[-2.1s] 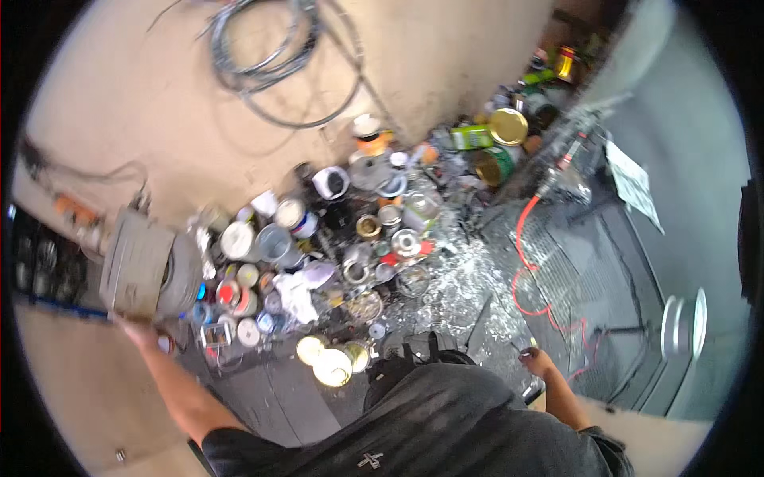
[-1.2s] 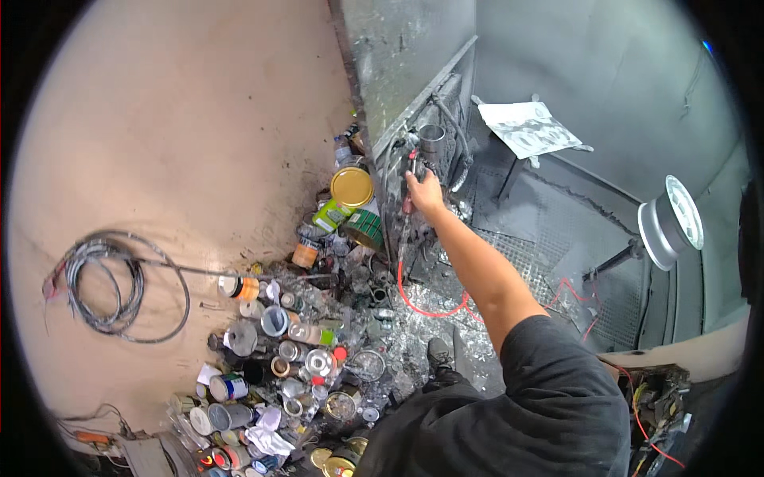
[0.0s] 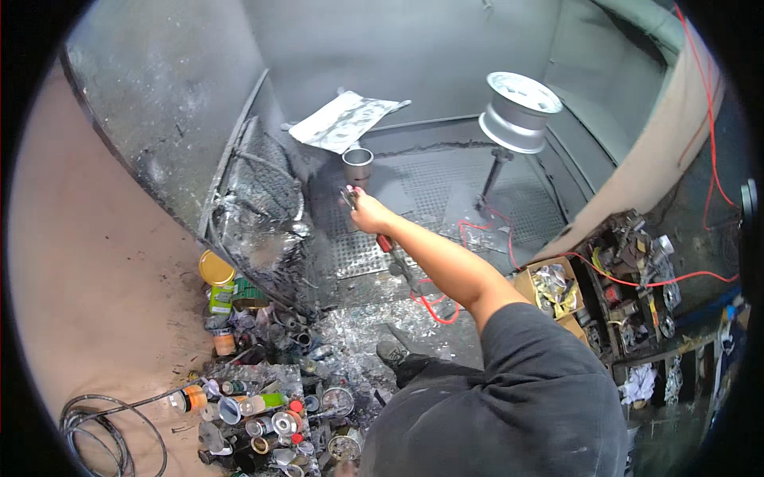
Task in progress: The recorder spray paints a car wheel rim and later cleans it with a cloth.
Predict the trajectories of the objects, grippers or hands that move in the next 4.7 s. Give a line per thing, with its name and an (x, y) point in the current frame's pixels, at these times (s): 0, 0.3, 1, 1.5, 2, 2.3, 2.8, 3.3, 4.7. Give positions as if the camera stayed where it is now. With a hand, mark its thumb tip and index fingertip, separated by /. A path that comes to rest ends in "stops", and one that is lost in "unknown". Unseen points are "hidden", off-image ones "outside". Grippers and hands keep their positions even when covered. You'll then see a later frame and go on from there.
spray gun with metal cup and red hose: (356, 191) (442, 210) (518, 173) (552, 132) (554, 84) (563, 82) (563, 90) (591, 102) (618, 107)
silver car wheel rim: (521, 109) (521, 109) (521, 109) (521, 109) (521, 109) (515, 109) (520, 110) (532, 106) (555, 107)
left hand: (324, 445)/(322, 442) (333, 388)/(330, 384) (449, 232)/(445, 232) (509, 162)/(514, 170) (465, 149)/(466, 154) (468, 126)/(469, 132) (472, 138)/(475, 141) (489, 147)/(489, 150) (504, 142)/(505, 144)
right hand: (352, 207)/(350, 183) (441, 234)/(435, 221) (518, 188)/(514, 173) (548, 140)/(546, 132) (546, 88)/(549, 88) (557, 89)/(560, 88) (556, 94)/(557, 93) (588, 108)/(589, 108) (615, 115)/(614, 113)

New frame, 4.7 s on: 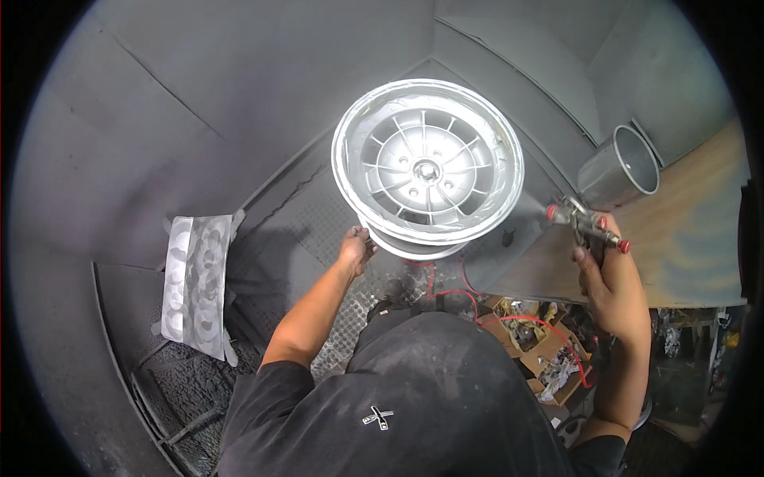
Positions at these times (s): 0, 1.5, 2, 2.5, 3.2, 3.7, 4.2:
spray gun with metal cup and red hose: (594, 212) (594, 175) (602, 146) (588, 151) (580, 154) (598, 142) (601, 135)
silver car wheel rim: (427, 169) (457, 149) (465, 140) (462, 138) stops
left hand: (368, 228)/(371, 228) (400, 231)/(402, 227) (419, 228)/(419, 226) (392, 204)/(394, 205) (446, 235)/(449, 235) (390, 201)/(391, 199) (453, 238)/(456, 242)
right hand: (581, 251)/(580, 227) (589, 213)/(581, 190) (601, 174)/(595, 155) (590, 185)/(580, 164) (585, 182)/(577, 166) (597, 167)/(592, 150) (599, 165)/(594, 146)

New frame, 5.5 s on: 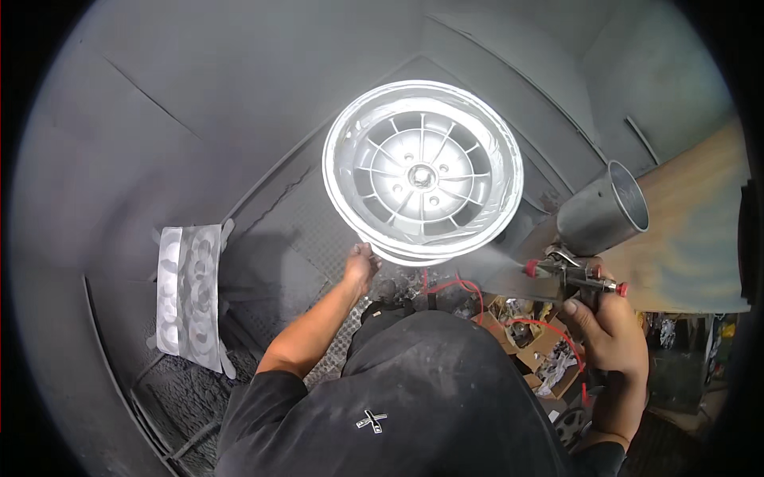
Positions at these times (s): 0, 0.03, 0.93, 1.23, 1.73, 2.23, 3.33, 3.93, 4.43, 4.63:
spray gun with metal cup and red hose: (580, 260) (580, 261) (564, 174) (598, 141) (613, 199) (613, 184) (604, 168) (528, 188) (604, 214) (602, 220)
silver car wheel rim: (423, 174) (423, 174) (440, 152) (439, 150) (437, 153) (431, 161) (427, 165) (423, 167) (432, 162) (427, 161)
left hand: (367, 242)/(371, 244) (370, 245)/(374, 246) (416, 245)/(418, 243) (420, 247)/(423, 249) (401, 240)/(413, 249) (348, 183)/(356, 181) (354, 213)/(361, 209) (349, 202)/(355, 198) (378, 235)/(383, 234) (410, 258)/(415, 262)
right hand: (575, 300)/(576, 280) (573, 300)/(574, 281) (558, 212)/(554, 197) (589, 170)/(589, 148) (606, 237)/(605, 217) (603, 225)/(603, 198) (597, 206)/(598, 182) (527, 237)/(516, 202) (596, 257)/(592, 235) (587, 263)/(586, 234)

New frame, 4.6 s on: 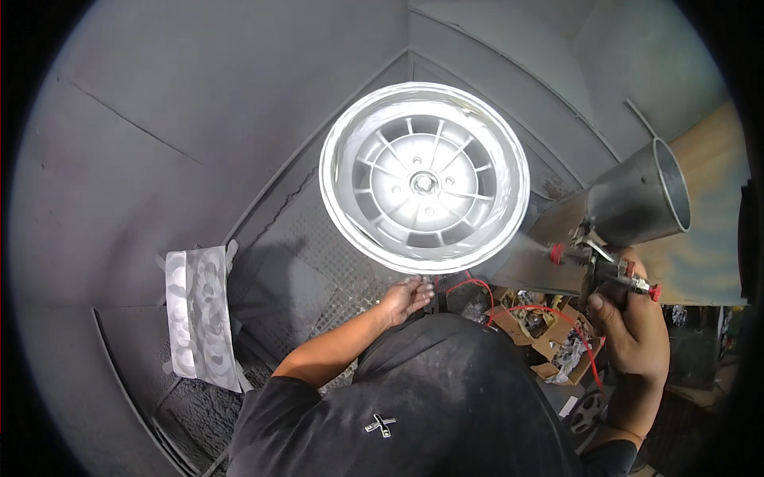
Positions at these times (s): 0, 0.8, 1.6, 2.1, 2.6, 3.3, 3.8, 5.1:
spray gun with metal cup and red hose: (612, 253) (615, 241) (587, 266) (612, 257) (639, 244) (631, 248) (483, 318) outside
left hand: (414, 273)/(419, 277) (410, 272)/(408, 276) (401, 266)/(410, 272) (412, 273)/(416, 278) (422, 281)/(425, 282) (462, 344)/(462, 339) (457, 396)/(454, 387) outside
right hand: (595, 300)/(595, 267) (603, 286)/(604, 256) (579, 314)/(576, 287) (601, 301)/(600, 273) (614, 285)/(621, 256) (613, 275)/(613, 253) (479, 342)/(473, 324) (372, 469)/(360, 452)

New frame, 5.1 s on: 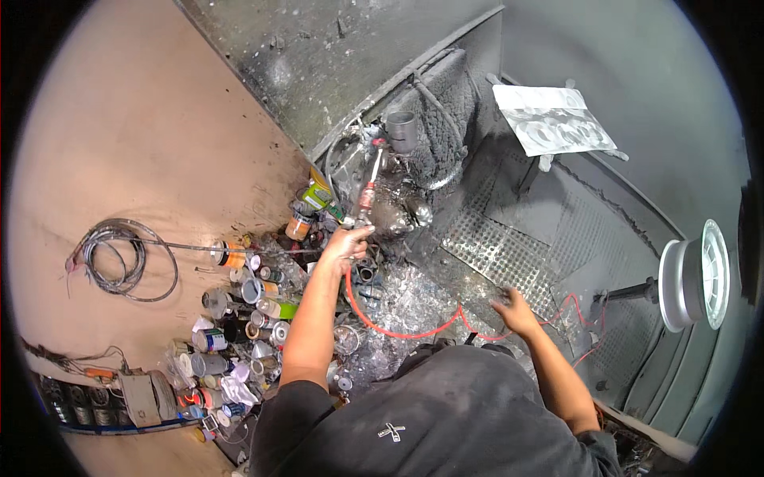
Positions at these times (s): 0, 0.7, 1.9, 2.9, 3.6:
spray gun with metal cup and red hose: (382, 155) (352, 171) hidden hidden hidden
paint-covered masking tape ring: (728, 295) (728, 295) (728, 295) (715, 247) (716, 250)
left hand: (372, 228)/(368, 229) (367, 231)/(365, 227) (620, 311)/(618, 312) (699, 274)/(705, 270) (697, 274)/(703, 271)
right hand: (494, 305)/(505, 288) (533, 391)/(541, 390) (639, 359)/(641, 355) (722, 252)/(724, 250) (723, 261)/(723, 256)

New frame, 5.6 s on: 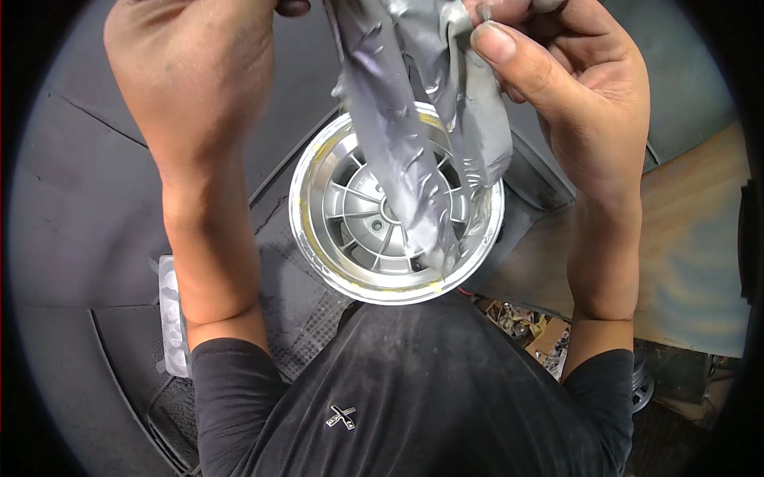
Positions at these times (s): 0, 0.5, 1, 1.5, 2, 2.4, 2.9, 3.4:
paint-covered masking tape ring: (424, 125) (541, 107) (616, 107) (550, 357) (572, 330) (567, 317) hidden hidden
right hand: (475, 42)/(483, 2) (417, 202)/(411, 71) (669, 123)/(654, 95) (557, 360)/(574, 343) (576, 341)/(579, 335) (578, 319)/(581, 316) (489, 351)/(492, 349) (519, 303)/(522, 291)

